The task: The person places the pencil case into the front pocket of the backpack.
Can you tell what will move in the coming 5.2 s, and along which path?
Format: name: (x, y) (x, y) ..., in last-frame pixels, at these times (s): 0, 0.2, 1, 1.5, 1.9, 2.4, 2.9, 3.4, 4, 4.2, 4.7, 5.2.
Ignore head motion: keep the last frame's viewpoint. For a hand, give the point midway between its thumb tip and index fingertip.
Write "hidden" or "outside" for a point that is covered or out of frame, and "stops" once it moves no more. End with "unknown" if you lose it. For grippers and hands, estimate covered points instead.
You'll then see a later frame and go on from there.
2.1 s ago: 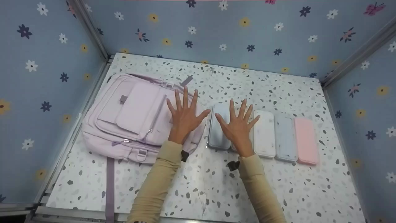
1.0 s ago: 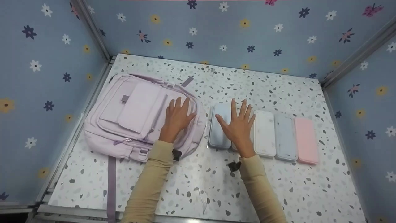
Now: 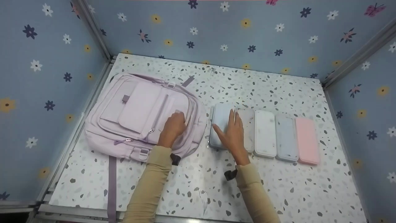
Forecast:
light blue pencil case: (222, 126) (222, 126) (222, 126) (222, 126) (221, 126) (220, 125) (219, 124) (221, 122) (223, 118) (221, 116) (214, 113) (203, 113)
left hand: (178, 120) (177, 121) (170, 110) (160, 99) (153, 94) stops
right hand: (219, 115) (218, 117) (216, 123) (215, 126) (211, 130) (209, 132) (209, 131) (215, 129) (219, 126) (219, 124) (214, 121) (205, 122)

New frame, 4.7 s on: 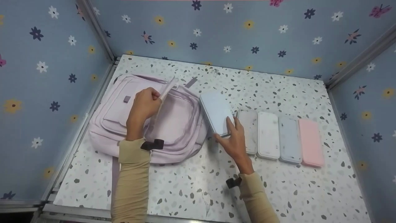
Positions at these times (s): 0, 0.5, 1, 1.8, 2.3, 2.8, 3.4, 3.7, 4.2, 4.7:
light blue pencil case: (217, 114) (206, 115) (195, 119) (189, 118) (186, 115) (179, 112) (172, 109) (169, 109) stops
right hand: (217, 122) (208, 123) (199, 127) (195, 126) (195, 122) (187, 118) (179, 115) (176, 114) (172, 112) (173, 113)

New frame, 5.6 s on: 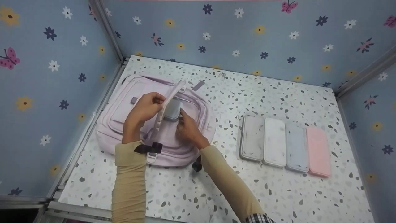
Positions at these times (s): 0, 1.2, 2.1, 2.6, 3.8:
right hand: (176, 113) (198, 114) (233, 127) (244, 135) (241, 146)

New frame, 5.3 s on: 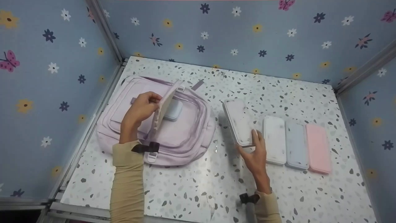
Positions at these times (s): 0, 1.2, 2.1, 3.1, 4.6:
gray pencil case: (240, 123) (195, 130) (178, 139) (169, 132) (164, 128)
right hand: (241, 134) (205, 139) (188, 145) (175, 132) (169, 125)

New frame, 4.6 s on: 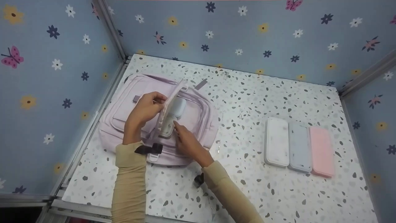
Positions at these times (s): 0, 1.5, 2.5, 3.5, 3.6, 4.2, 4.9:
right hand: (172, 125) (203, 124) (243, 138) (270, 149) (272, 150) (269, 152) (272, 151)

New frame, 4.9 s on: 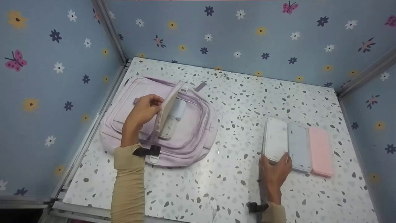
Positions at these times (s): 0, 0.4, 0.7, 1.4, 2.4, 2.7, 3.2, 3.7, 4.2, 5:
white pencil case: (275, 141) (277, 141) (277, 140) (274, 134) (261, 125) (251, 123) (234, 120) (220, 119) (202, 120) (191, 120)
right hand: (271, 151) (274, 151) (274, 151) (271, 147) (260, 139) (253, 136) (239, 134) (227, 131) (211, 130) (201, 126)

